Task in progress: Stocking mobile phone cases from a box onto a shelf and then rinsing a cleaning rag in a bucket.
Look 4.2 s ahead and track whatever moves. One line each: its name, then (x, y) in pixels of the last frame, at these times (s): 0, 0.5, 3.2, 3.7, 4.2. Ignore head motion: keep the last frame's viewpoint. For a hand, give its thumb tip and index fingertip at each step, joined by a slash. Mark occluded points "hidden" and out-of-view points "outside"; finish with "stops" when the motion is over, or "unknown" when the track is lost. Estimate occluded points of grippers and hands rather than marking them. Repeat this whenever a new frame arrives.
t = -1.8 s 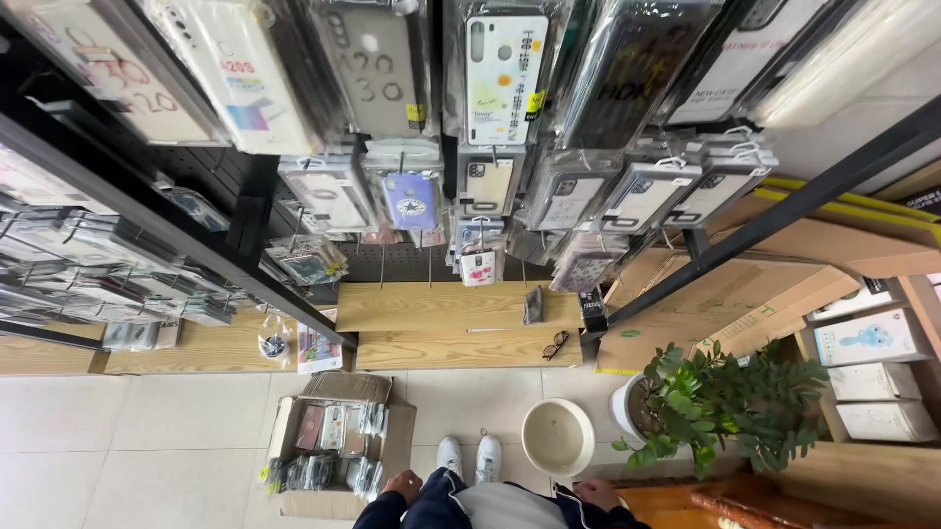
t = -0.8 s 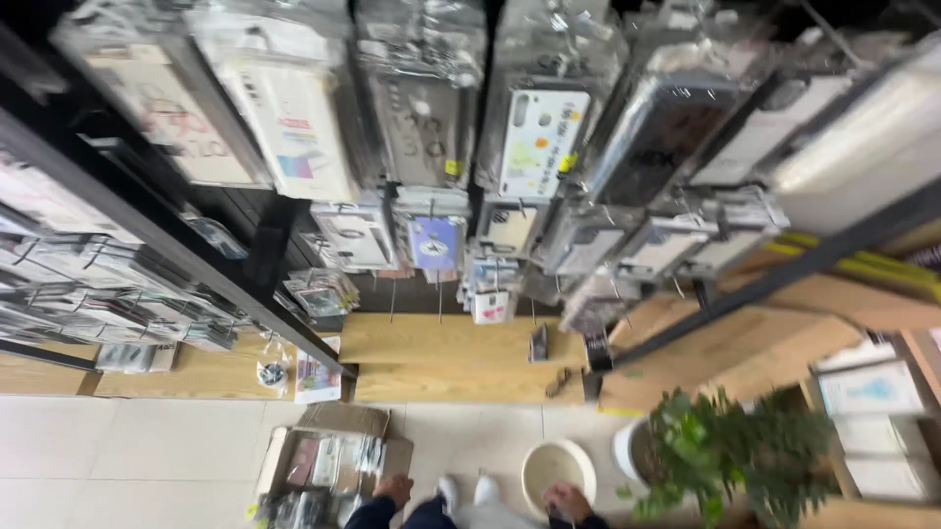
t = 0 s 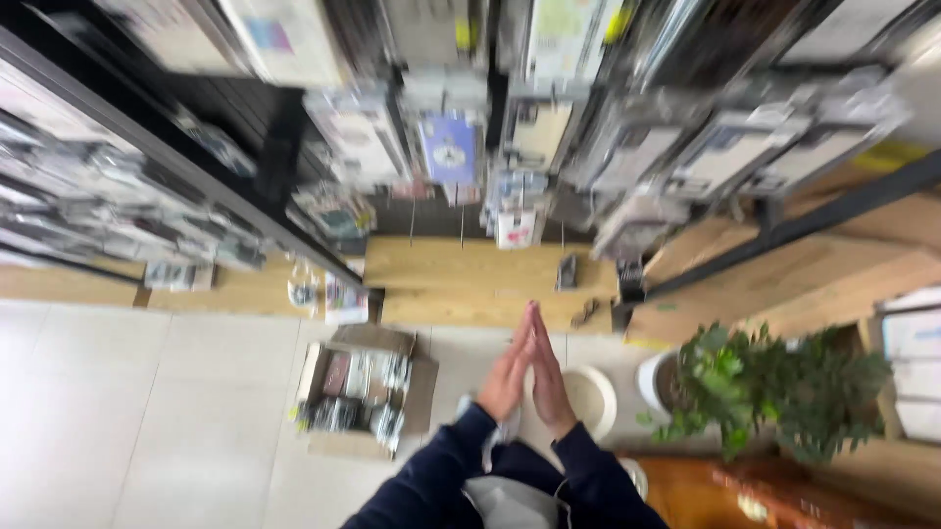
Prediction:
left hand: (518, 357)/(519, 339) (408, 515)/(401, 519) unknown
right hand: (534, 347)/(535, 310) outside unknown

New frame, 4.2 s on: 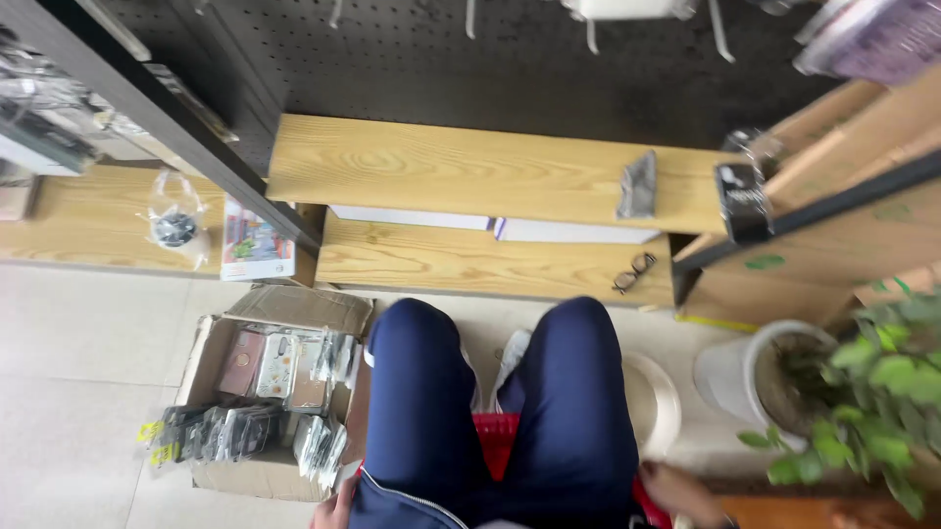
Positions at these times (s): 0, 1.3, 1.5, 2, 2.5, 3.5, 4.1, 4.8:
bundle of black phone cases with round logo: (319, 447) (334, 466) (326, 463) (323, 452) (321, 466) (321, 466) (333, 458) (313, 453)
stack of clear packaged phone cases: (335, 357) (335, 357) (335, 357) (335, 357) (335, 357) (345, 382) (340, 372) (340, 372)
left hand: (353, 477)/(354, 502) (374, 472)/(324, 448) (356, 471)/(310, 455) (370, 451)/(302, 439) (345, 391)/(323, 360) (374, 397)/(332, 372) (364, 469)/(305, 443) (336, 467)/(299, 455)
right hand: (645, 469)/(644, 482) (617, 203)/(636, 204) (613, 213)/(625, 196) (610, 219)/(620, 197) (600, 220)/(609, 193) (602, 221)/(612, 196) (609, 213)/(621, 193) (614, 210)/(626, 195)

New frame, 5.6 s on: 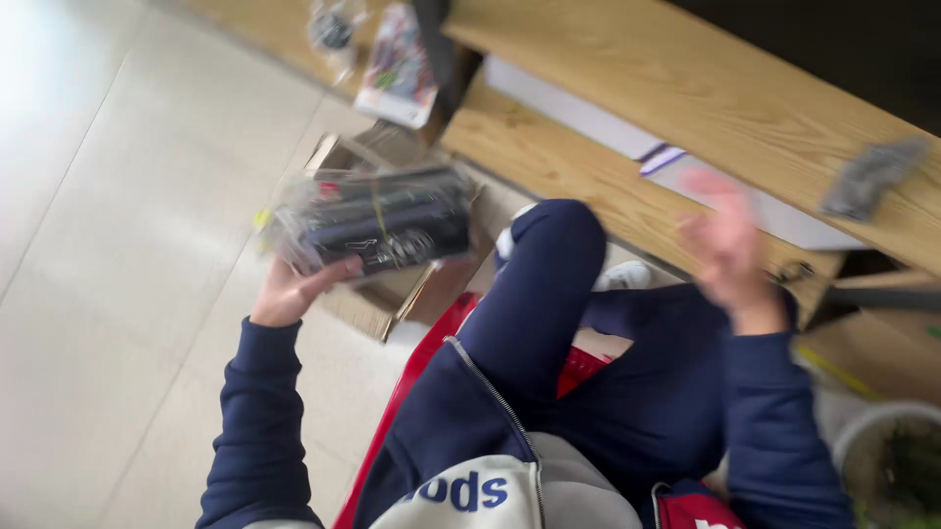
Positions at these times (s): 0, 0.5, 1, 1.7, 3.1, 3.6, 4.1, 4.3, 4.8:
bundle of black phone cases with round logo: (379, 220) (797, 256) outside outside stops
rubber-banded bundle of plain black phone cases: (315, 256) (315, 256) (315, 256) (315, 256) (315, 256) (315, 256) (324, 240) (329, 245) (333, 243)
left hand: (350, 271)/(336, 224) (672, 210)/(680, 166) (677, 272)/(689, 239) (684, 263)/(683, 240) (681, 265)/(678, 242) (468, 207)/(472, 176) (342, 259)/(301, 238) (349, 267)/(298, 244) (351, 266)/(295, 236)
right hand: (689, 223)/(696, 184) (820, 332)/(813, 320) outside/(919, 271) (831, 210)/(829, 228) (737, 235)/(737, 226) (717, 233)/(722, 225) (718, 221)/(721, 215) stops

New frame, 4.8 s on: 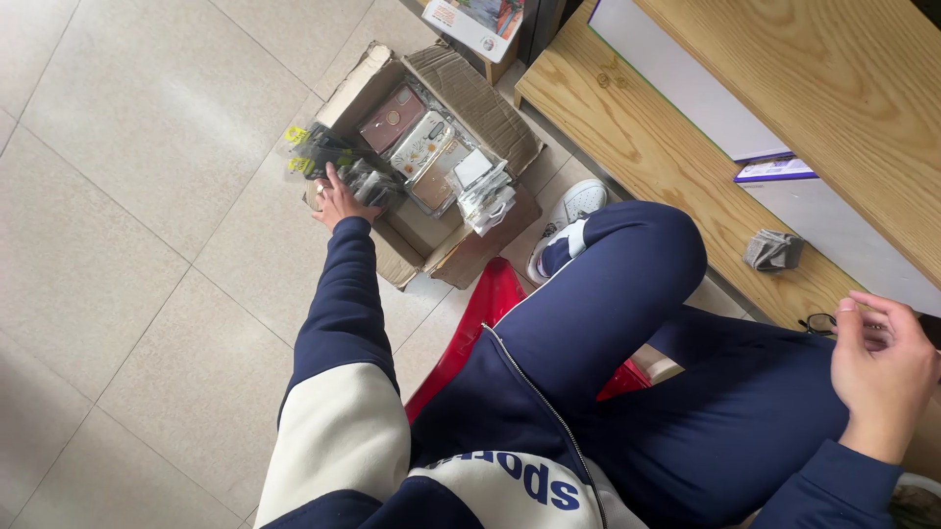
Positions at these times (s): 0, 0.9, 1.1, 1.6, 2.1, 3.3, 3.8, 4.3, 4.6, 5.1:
rubber-banded bundle of plain black phone cases: (368, 185) (348, 187) (355, 149) (855, 266) outside hidden hidden hidden outside outside
black phone cases with yellow labels: (316, 150) (316, 150) (316, 150) (316, 150) (316, 150) (325, 158) (330, 152) (352, 167) (332, 140) (813, 231)
left hand: (381, 210)/(324, 164) (358, 220)/(306, 197) (344, 192)/(293, 152) (812, 313)/(923, 150) (885, 279)/(921, 207) (337, 183)/(305, 178) (331, 180)/(290, 136) (357, 188)/(335, 176) (340, 170)/(313, 158) (768, 227)/(761, 175)
right hand: (848, 309)/(857, 300) (881, 311)/(891, 304) (875, 306)/(896, 285) (810, 355)/(895, 279) outside outside/(931, 257) unknown

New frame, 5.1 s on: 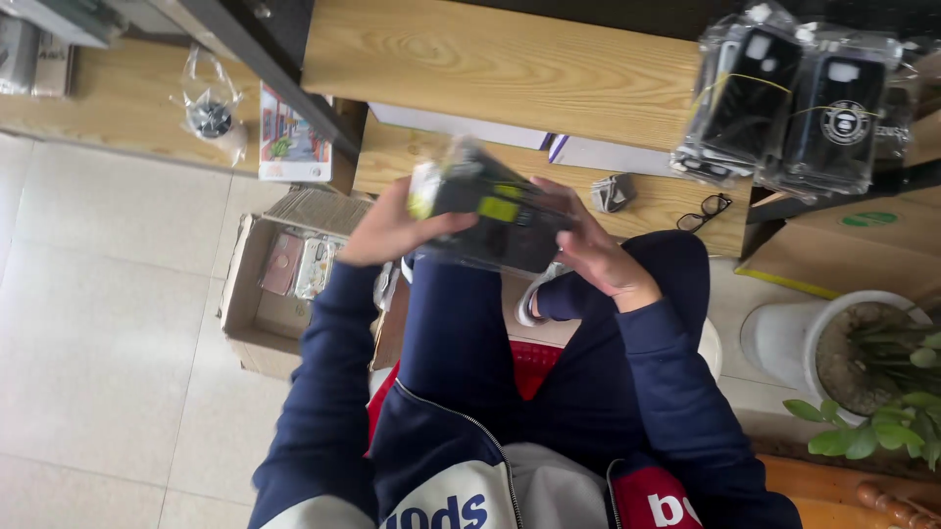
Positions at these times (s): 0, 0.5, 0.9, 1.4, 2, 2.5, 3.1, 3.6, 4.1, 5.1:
black phone cases with yellow labels: (493, 213) (551, 148) (527, 145) (653, 105) (655, 108) stops
stack of clear packaged phone cases: (385, 284) (385, 284) (385, 284) (385, 284) (372, 278) (375, 273) (373, 266) (375, 279) (375, 279) (364, 255)
left hand: (469, 226)/(456, 197) (540, 137)/(501, 117) (537, 137)/(507, 120) (539, 174)/(533, 158) (404, 284)/(364, 251) (402, 305)/(379, 257) (391, 284)/(333, 255) (324, 275)/(312, 285) (327, 279)/(310, 278) (378, 276)/(333, 256)
right hand: (566, 237)/(541, 180) (591, 153)/(587, 162) (554, 194)/(552, 179) (635, 132)/(622, 139) (609, 152)/(595, 157) (577, 169)/(577, 173) (554, 174)/(551, 175) (535, 170)/(527, 172) stops

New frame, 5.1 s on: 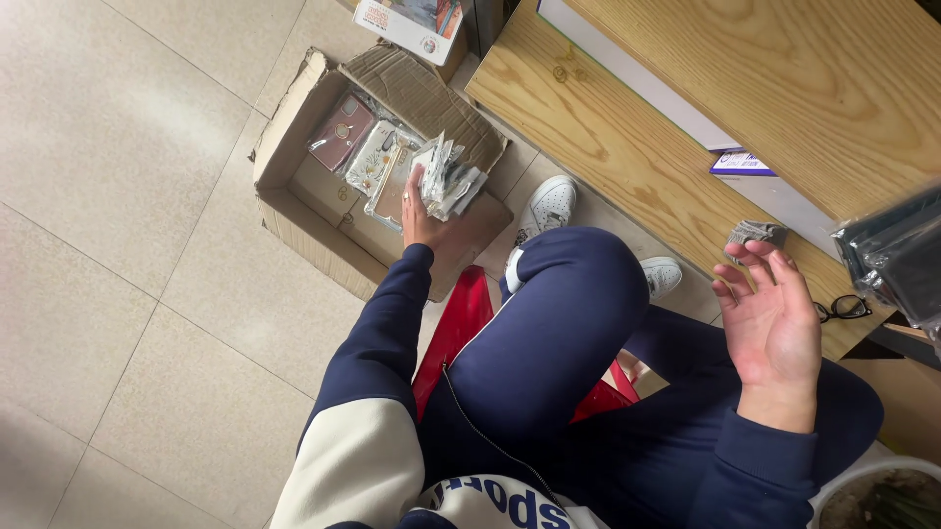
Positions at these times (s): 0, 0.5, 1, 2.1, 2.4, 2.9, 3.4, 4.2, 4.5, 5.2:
stack of clear packaged phone cases: (447, 176) (433, 155) (389, 107) (892, 145) (903, 121) (868, 108) (851, 115) (856, 140) (864, 141) (864, 153)
left hand: (455, 213)/(419, 169) (450, 188)/(406, 156) (386, 121)/(368, 116) outside/(890, 62) outside/(890, 44) (938, 81)/(858, 32) (923, 82)/(884, 1) (919, 91)/(897, 20) (918, 95)/(907, 35) (923, 116)/(930, 50)
right hand: (776, 257)/(753, 245) (786, 256)/(765, 241) (792, 263)/(776, 251) (903, 303)/(867, 276) (918, 312)/(887, 274) (888, 278)/(845, 263) (871, 277)/(825, 235) (934, 311)/(846, 263) (908, 306)/(826, 278) (892, 299)/(825, 249)

